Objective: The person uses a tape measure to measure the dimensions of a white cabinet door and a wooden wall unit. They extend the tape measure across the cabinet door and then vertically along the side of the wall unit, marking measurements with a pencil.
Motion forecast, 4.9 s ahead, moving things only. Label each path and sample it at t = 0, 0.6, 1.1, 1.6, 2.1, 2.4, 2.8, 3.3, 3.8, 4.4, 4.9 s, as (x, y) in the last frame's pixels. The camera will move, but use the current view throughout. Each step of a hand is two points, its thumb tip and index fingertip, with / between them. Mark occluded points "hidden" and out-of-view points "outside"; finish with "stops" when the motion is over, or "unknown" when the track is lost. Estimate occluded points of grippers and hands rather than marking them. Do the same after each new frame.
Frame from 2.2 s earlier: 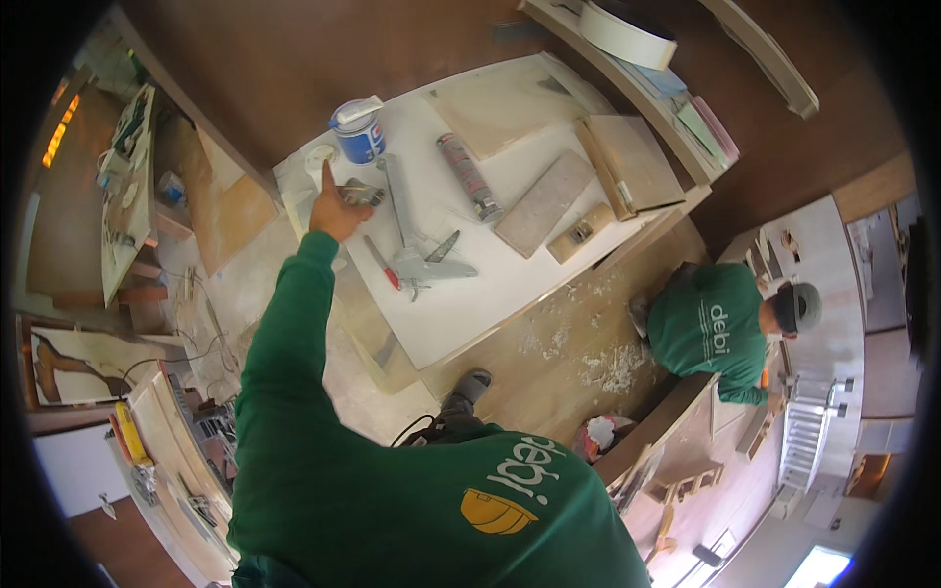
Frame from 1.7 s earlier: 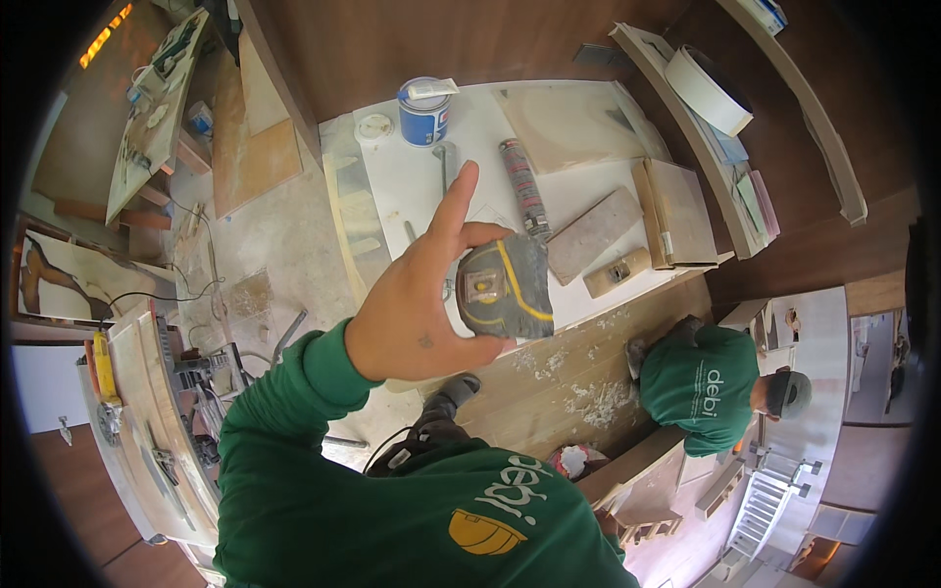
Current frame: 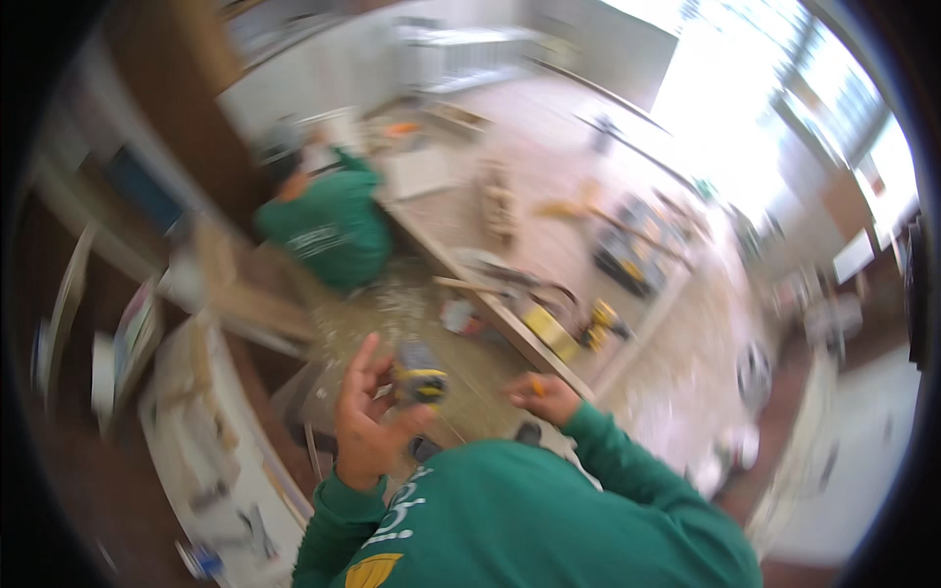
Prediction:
grey and yellow tape measure: (419, 376) (602, 379) (641, 363) (681, 352) (706, 386) (705, 381) (701, 368) (708, 393) (731, 478) (783, 411) (809, 356)
orange pencil: (537, 387) (633, 380) (672, 372) (705, 356) (801, 350) (795, 349) (728, 358) (732, 413) (731, 462) (770, 421) (807, 343)
left hand: (435, 415)/(375, 337) (603, 390)/(598, 350) (635, 378)/(650, 363) (682, 371)/(683, 357) (698, 394)/(691, 392) (705, 379)/(699, 385) (714, 334)/(712, 345) (720, 365)/(715, 363) (710, 299)/(702, 301) (687, 225)/(685, 229) (688, 222)/(682, 221)
right hand: (515, 402)/(507, 392) (614, 381)/(621, 378) (658, 367)/(663, 369) (695, 350)/(696, 356) (792, 344)/(789, 348) (797, 329)/(792, 336) (723, 349)/(713, 339) (720, 371)/(711, 361) (726, 463)/(716, 461) (767, 425)/(761, 425) (804, 344)/(800, 345)

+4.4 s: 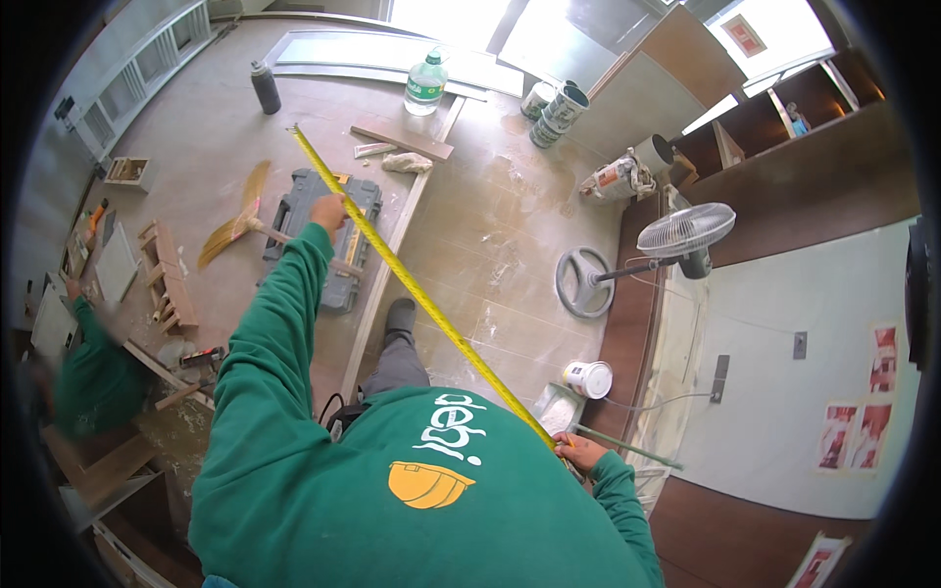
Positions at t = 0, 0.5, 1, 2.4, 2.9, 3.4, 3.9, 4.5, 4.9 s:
grey and yellow tape measure: (566, 457) (626, 324) (607, 166) (538, 79) (540, 76) (542, 76) (537, 78) (544, 82) (544, 83)
orange pencil: (565, 440) (622, 298) hidden (531, 84) (545, 91) (546, 92) (544, 92) (538, 89) (538, 86)
left hand: (341, 195)/(345, 197) (367, 167)/(365, 164) (499, 177)/(489, 184) (396, 58)/(395, 62) (396, 59)/(396, 64) (397, 59)/(397, 63) (395, 59)/(390, 66) (458, 71)/(452, 62) (458, 72)/(450, 63)
right hand: (555, 451)/(550, 445) (613, 303)/(608, 305) (593, 152)/(591, 151) (530, 86)/(528, 89) (545, 94)/(544, 96) (545, 95)/(543, 97) (542, 94)/(541, 98) (537, 90)/(535, 94) (536, 87)/(535, 92)

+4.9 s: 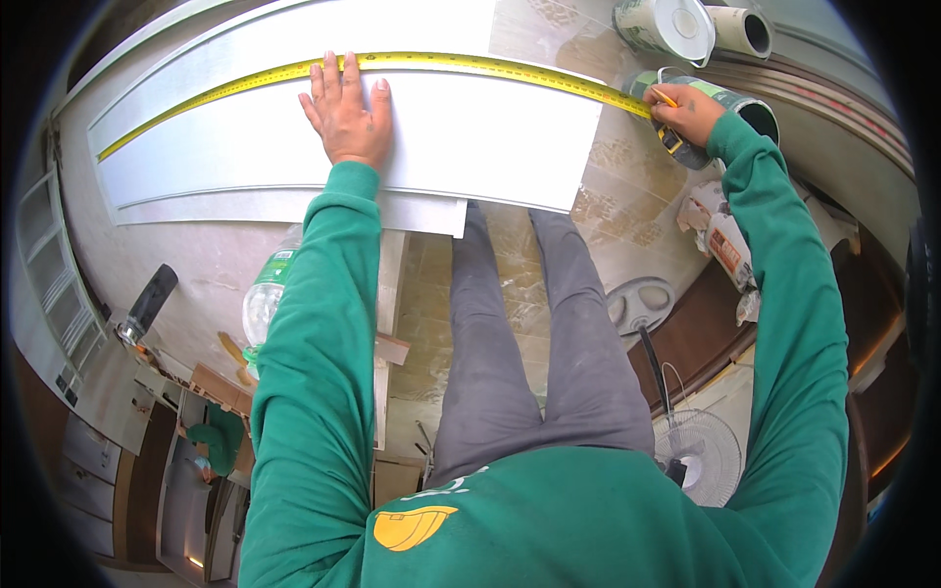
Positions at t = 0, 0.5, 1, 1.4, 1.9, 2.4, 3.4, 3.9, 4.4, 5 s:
grey and yellow tape measure: (681, 146) (652, 120) (648, 111) (648, 118) (644, 123) (636, 129) (637, 135) (647, 128) (647, 120) (658, 123)
orange pencil: (665, 98) (632, 69) (622, 59) (629, 67) (625, 70) (626, 81) (634, 89) (638, 80) (627, 70) (631, 72)
right hand: (655, 110)/(649, 110) (609, 85)/(615, 92) (602, 76)/(609, 83) (606, 82)/(616, 93) (603, 84)/(617, 96) (603, 88)/(610, 98) (615, 95)/(604, 85) (624, 89)/(598, 73) (616, 90)/(600, 82) (612, 87)/(614, 98)

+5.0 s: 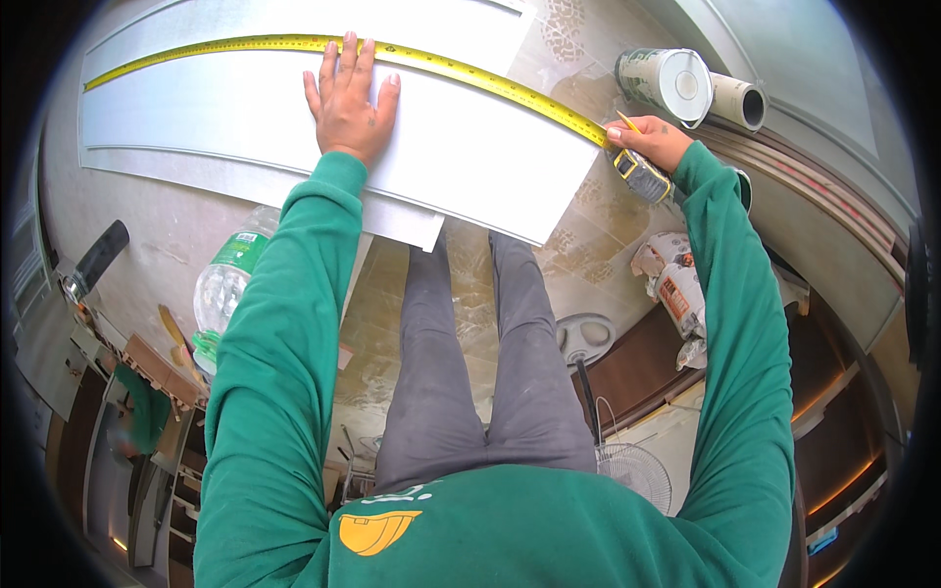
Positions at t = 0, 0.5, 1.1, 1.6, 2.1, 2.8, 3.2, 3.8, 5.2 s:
grey and yellow tape measure: (641, 175) (640, 165) (639, 167) (640, 167) (642, 164) (651, 168) (667, 189) (723, 304) (407, 572)
orange pencil: (628, 122) (621, 113) (622, 113) (632, 118) (634, 109) (651, 113) (659, 121) (734, 230) (354, 556)
right hand: (606, 133)/(604, 142) (600, 123)/(610, 140) (600, 121)/(609, 142) (615, 124)/(624, 141) (618, 121)/(619, 135) (637, 121)/(625, 110) (649, 138)/(644, 141) (711, 250)/(697, 251) (375, 556)/(385, 547)

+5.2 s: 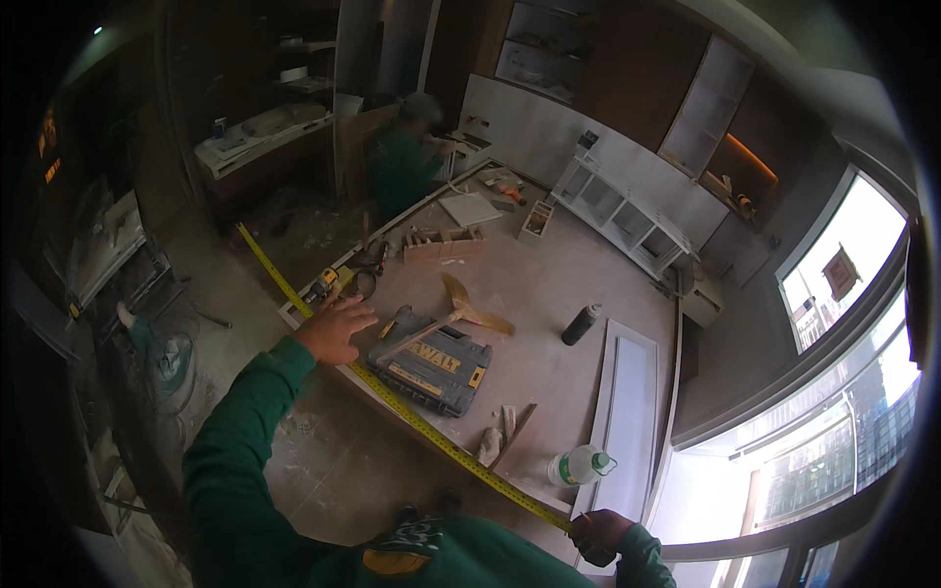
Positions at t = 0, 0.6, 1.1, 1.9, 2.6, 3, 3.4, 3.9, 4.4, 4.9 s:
grey and yellow tape measure: (591, 545) (618, 435) (510, 326) (289, 236) (217, 191) (228, 183) (261, 147) (302, 110) (342, 101) (382, 86)
orange pencil: (587, 517) hidden hidden (315, 223) (234, 182) (245, 182) (289, 185) (327, 142) (360, 104) (397, 87)
left hand: (357, 353)/(374, 325) (307, 457)/(295, 459) (232, 434)/(228, 441) (249, 212)/(250, 220) (226, 174)/(230, 176) (242, 148)/(240, 151) (299, 48)/(296, 52) (349, 34)/(348, 39) (379, 60)/(381, 65) (401, 68)/(405, 72)
right hand: (578, 528)/(571, 533) (605, 433)/(608, 440) (537, 332)/(549, 338) (303, 221)/(300, 225) (229, 179)/(227, 185) (238, 179)/(237, 184) (283, 182)/(285, 186) (324, 141)/(322, 145) (358, 104)/(357, 107) (395, 86)/(394, 88)

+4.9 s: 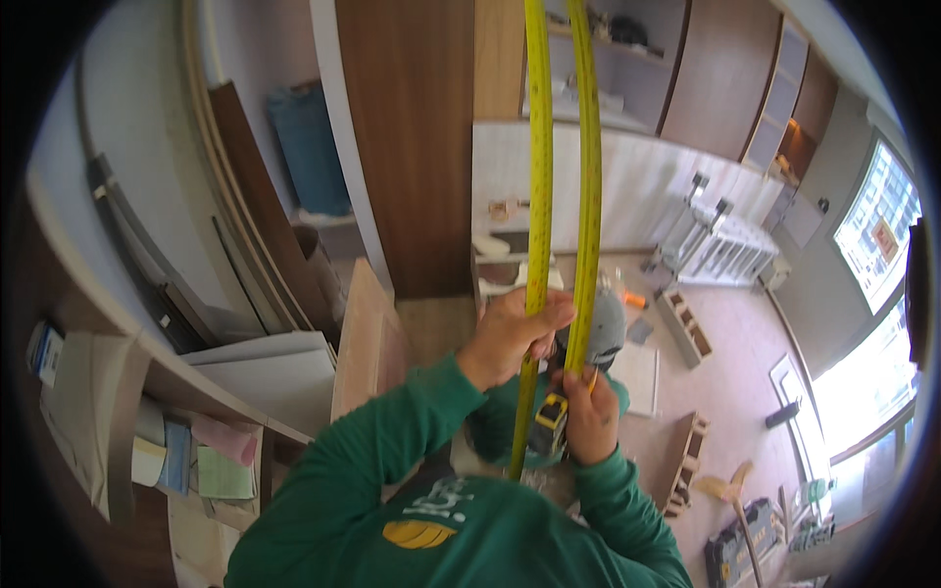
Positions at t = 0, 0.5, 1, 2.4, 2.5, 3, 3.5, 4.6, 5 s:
grey and yellow tape measure: (548, 422) (498, 321) (530, 356) (495, 186) (497, 191) (503, 203) (517, 217) (525, 212) (530, 201)
orange pencil: (593, 381) (536, 311) (561, 388) (562, 263) (560, 258) (554, 247) (559, 240) (570, 247) (580, 251)
left hand: (565, 302)/(568, 304) (522, 166)/(521, 173) (523, 39)/(517, 45) (488, 18)/(486, 15) (487, 21)/(484, 19) (492, 51)/(495, 42) (489, 65)/(496, 48) (486, 75)/(493, 68) (487, 68)/(488, 69)
right hand: (571, 377)/(558, 379) (521, 301)/(513, 307) (543, 378)/(536, 379) (552, 257)/(549, 269) (551, 252)/(548, 264) (545, 239)/(540, 253) (550, 234)/(545, 246) (560, 240)/(556, 252) (572, 245)/(566, 256)

